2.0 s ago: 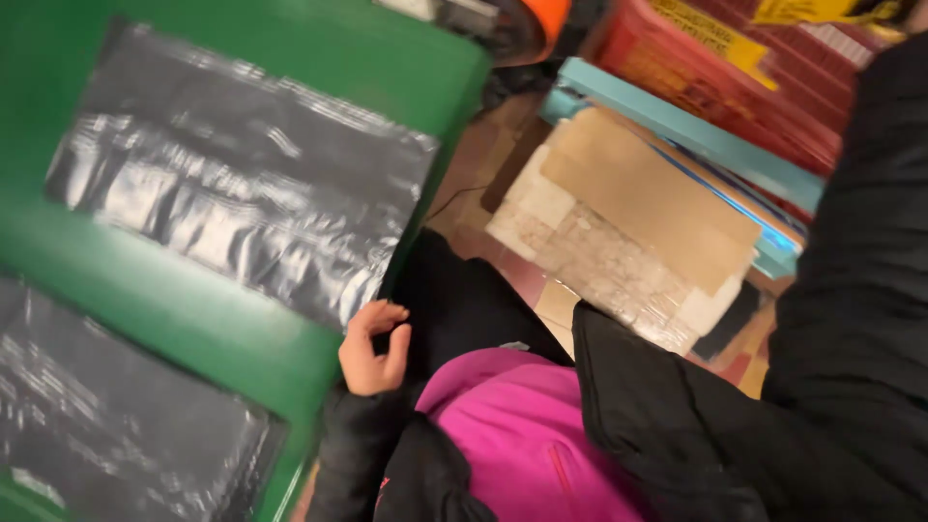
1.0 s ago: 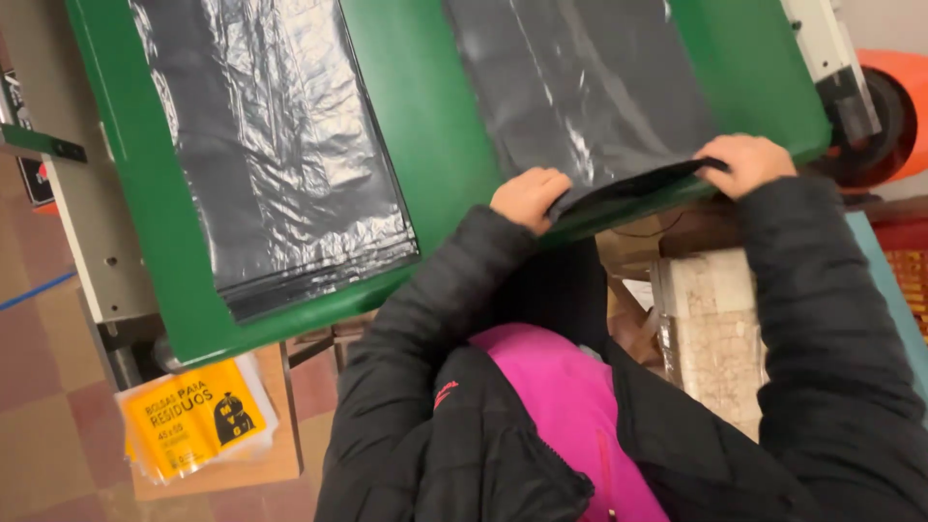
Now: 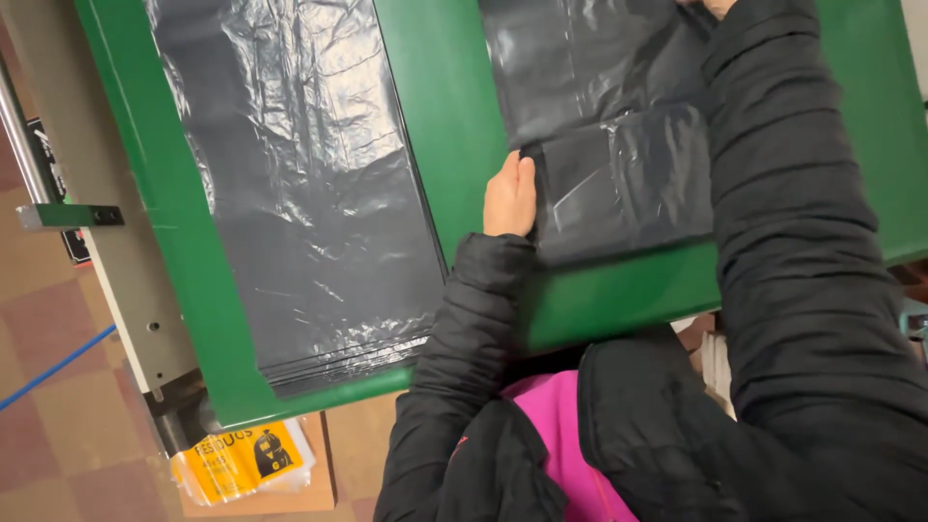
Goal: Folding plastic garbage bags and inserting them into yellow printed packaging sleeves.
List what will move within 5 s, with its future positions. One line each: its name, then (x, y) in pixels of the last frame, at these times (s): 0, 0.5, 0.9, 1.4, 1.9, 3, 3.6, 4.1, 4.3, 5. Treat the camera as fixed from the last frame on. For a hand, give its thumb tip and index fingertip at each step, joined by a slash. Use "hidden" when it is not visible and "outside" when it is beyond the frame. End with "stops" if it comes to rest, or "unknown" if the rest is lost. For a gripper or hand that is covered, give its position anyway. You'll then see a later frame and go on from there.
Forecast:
bunch of black garbage bags: (609, 123) (643, 169) (637, 196) (627, 181) (652, 204) stops
bunch of black garbage bags: (302, 174) (302, 174) (302, 174) (302, 174) (302, 174) (320, 186) (383, 238) (400, 183) (412, 169) (402, 190)
left hand: (526, 157)/(519, 148) (518, 161)/(510, 160) (545, 184)/(536, 171) (580, 248)/(567, 188) (587, 173)/(588, 218) (413, 369)/(344, 336) (358, 439)/(341, 433) (306, 252)/(301, 244) (298, 257)/(295, 247) (284, 244)/(267, 245)

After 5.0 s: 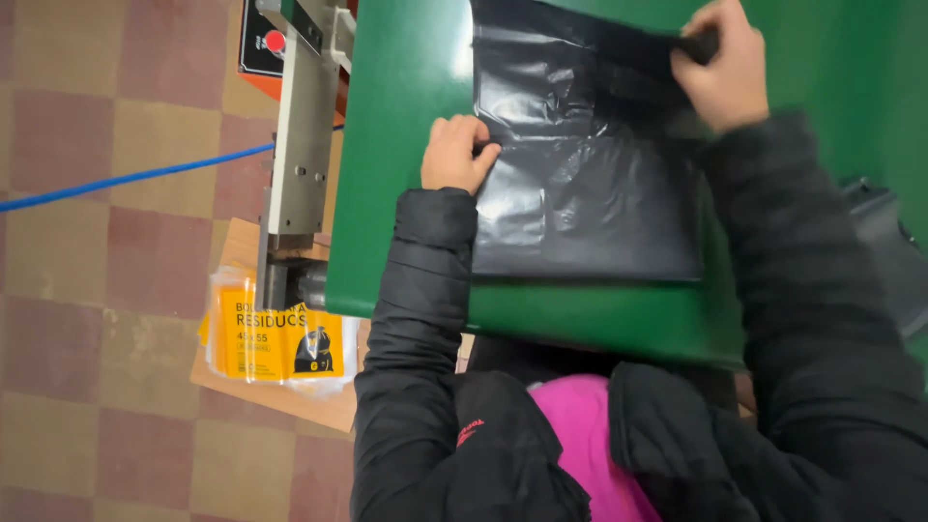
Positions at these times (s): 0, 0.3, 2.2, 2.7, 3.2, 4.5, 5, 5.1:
bunch of black garbage bags: (583, 152) (588, 216) (749, 279) (657, 219) (649, 218) (663, 319) (608, 317) (613, 327)
yellow printed packaging sleeve: (278, 334) (278, 334) (278, 334) (281, 334) (281, 313) (614, 195) (596, 170) (588, 162)
left hand: (496, 147)/(483, 139) (465, 144)/(464, 138) (740, 244)/(737, 216) (347, 348)/(336, 348) (342, 328)/(332, 328) (624, 254)/(631, 211) (636, 160)/(608, 118) (629, 255)/(641, 222)
right hand: (681, 59)/(694, 45) (682, 256)/(664, 241) (735, 254)/(758, 222) (699, 220)/(694, 205) (690, 216)/(690, 203) (689, 308)/(689, 282) (632, 296)/(641, 275) (628, 299)/(641, 276)

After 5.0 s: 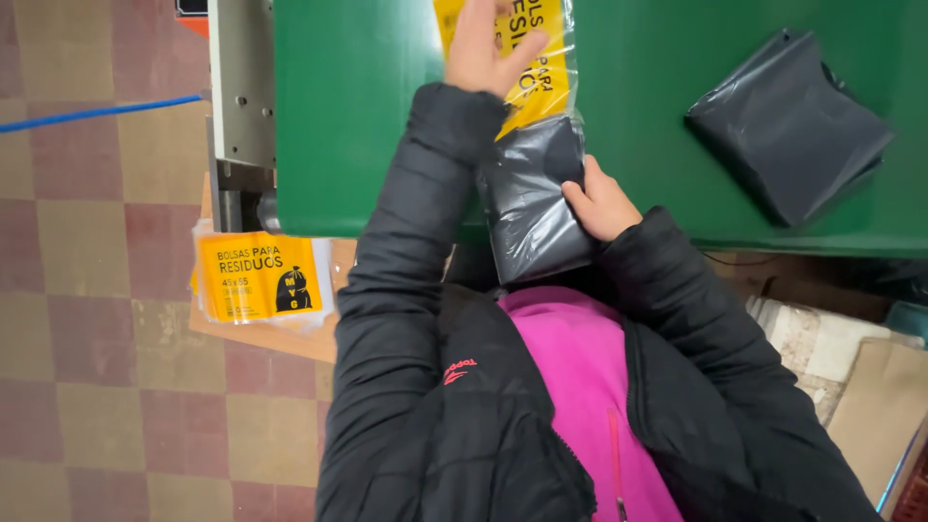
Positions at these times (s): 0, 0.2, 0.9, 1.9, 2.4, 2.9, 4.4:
bunch of black garbage bags: (790, 128) (790, 128) (790, 128) hidden hidden hidden (848, 131)
bunch of black garbage bags: (536, 200) (541, 211) (544, 192) (563, 252) hidden hidden hidden
yellow printed packaging sleeve: (510, 61) (502, 50) (512, 61) (458, 292) hidden hidden (533, 104)
yellow printed packaging sleeve: (261, 276) (261, 276) (261, 276) (261, 276) (261, 276) (265, 255) (706, 62)
left hand: (539, 38)/(508, 2) (556, 142)/(560, 106) (480, 161)/(469, 154) (489, 267)/(479, 257) (388, 290)/(385, 284) (326, 255)/(319, 259) (688, 120)/(683, 109)
right hand: (565, 184)/(576, 166) (563, 189)/(577, 168) (583, 116)/(583, 113) unknown

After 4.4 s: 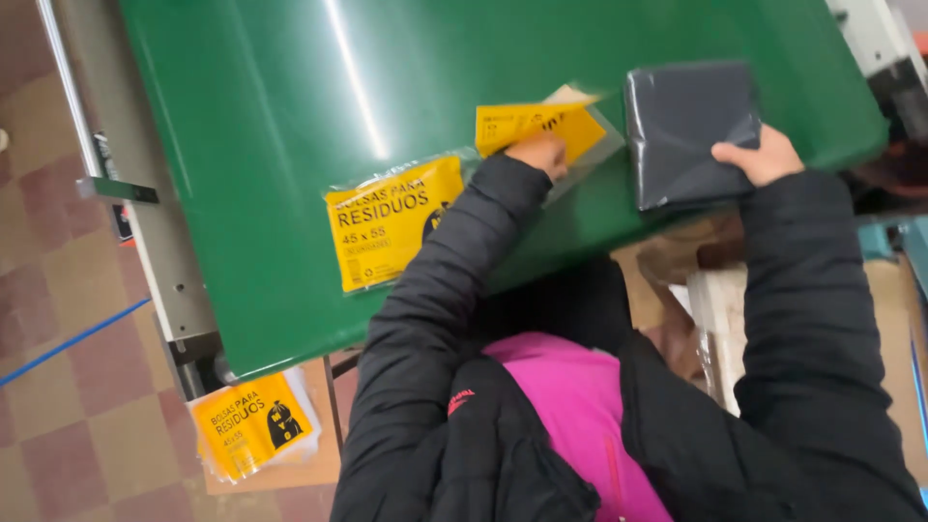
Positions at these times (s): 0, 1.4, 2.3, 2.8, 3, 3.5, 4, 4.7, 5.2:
bunch of black garbage bags: (693, 133) (573, 250) (585, 299) (600, 373) (627, 355) (431, 330) hidden hidden hidden
yellow printed packaging sleeve: (399, 222) (399, 222) (399, 222) (399, 222) (399, 222) (399, 222) (399, 222) (468, 263) (494, 268)
yellow printed packaging sleeve: (544, 130) (540, 101) (595, 180) (592, 316) (591, 328) (443, 306) (374, 218) (426, 240) (438, 264)
left hand: (564, 171)/(557, 164) (593, 162)/(592, 157) (526, 259)/(528, 252) (531, 360)/(538, 358) (548, 351)/(551, 345) (376, 334)/(359, 329) (426, 245)/(417, 232) (466, 234)/(428, 201) (436, 239)/(441, 197)
right hand: (719, 151)/(725, 130) (580, 236)/(594, 191) (646, 255)/(626, 245) (672, 365)/(658, 361) (728, 319)/(705, 337) (554, 212)/(568, 249) (455, 153)/(459, 157) (472, 170)/(477, 159) (459, 187)/(456, 170)

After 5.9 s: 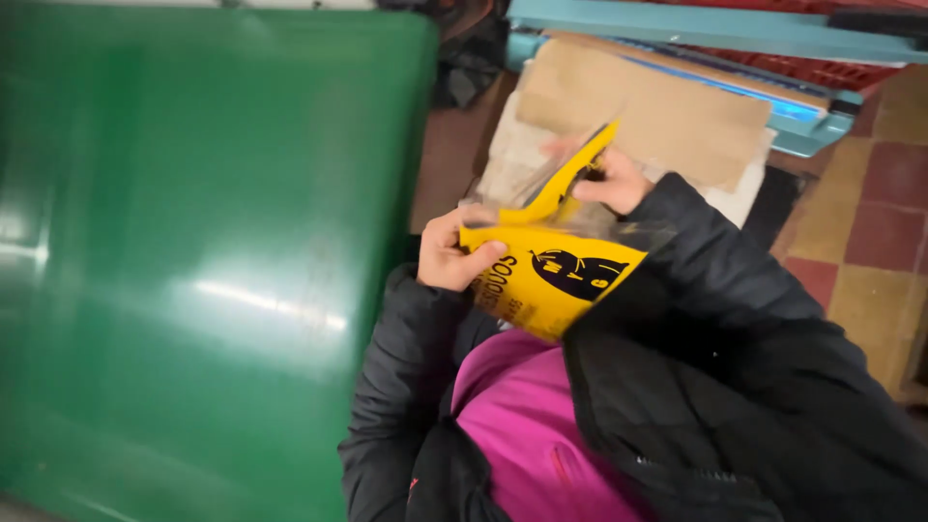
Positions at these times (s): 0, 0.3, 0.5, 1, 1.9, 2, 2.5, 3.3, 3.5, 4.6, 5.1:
yellow printed packaging sleeve: (568, 177) (696, 145) (705, 155) (708, 153) (702, 143) (702, 143) (705, 124) stops
yellow printed packaging sleeve: (551, 276) (620, 166) (588, 150) (596, 132) (601, 89) (601, 88) stops
light blue heat sealer arm: (725, 29) (725, 29) (725, 29) (725, 29) (725, 29) (725, 29) (725, 29) (725, 29) (742, 24) (723, 78) (725, 78)
left hand: (500, 240)/(498, 223) (584, 122)/(588, 111) (563, 94)/(561, 94) (571, 54)/(564, 54) (629, 97)/(615, 48) (630, 93)/(617, 43) (645, 127)/(628, 69) (657, 143)/(664, 86) (688, 159)/(706, 95) (637, 145)/(619, 84) (623, 154)/(596, 97)
right hand: (575, 188)/(563, 143) (709, 146)/(711, 127) (731, 142)/(738, 125) (751, 133)/(759, 117) (749, 118)/(783, 95) (746, 119)/(784, 97) (715, 113)/(763, 66) (728, 79)/(749, 32) outside (785, 66)/(783, 60) (786, 61)/(781, 62)

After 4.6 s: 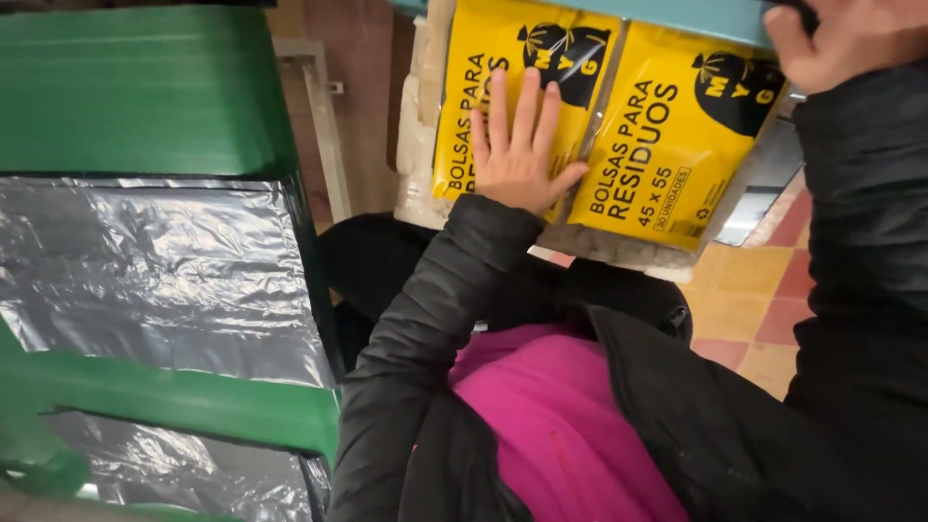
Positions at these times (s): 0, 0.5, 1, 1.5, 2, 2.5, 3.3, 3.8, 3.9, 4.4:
yellow printed packaging sleeve: (677, 138) (677, 138) (677, 138) (677, 138) (680, 130) (696, 223) (514, 217) hidden hidden hidden
yellow printed packaging sleeve: (525, 104) (525, 104) (525, 104) (527, 119) (531, 112) (517, 162) (487, 245) hidden hidden hidden
light blue heat sealer arm: (710, 17) (712, 25) (718, 21) outside outside outside outside outside outside hidden
left hand: (585, 163)/(550, 84) (568, 176)/(521, 106) (557, 183)/(515, 114) (527, 146)/(469, 92) (498, 81)/(471, 66) (473, 135)/(452, 109) (482, 219)/(462, 179) (361, 435)/(312, 443) (367, 441)/(332, 443) (310, 503)/(278, 518)
right hand: (804, 26)/(803, 13) (807, 22)/(798, 20) (808, 9)/(805, 19) (828, 12)/(821, 3) (723, 133)/(778, 106) (731, 231)/(727, 199) (541, 217)/(592, 142) outside unknown

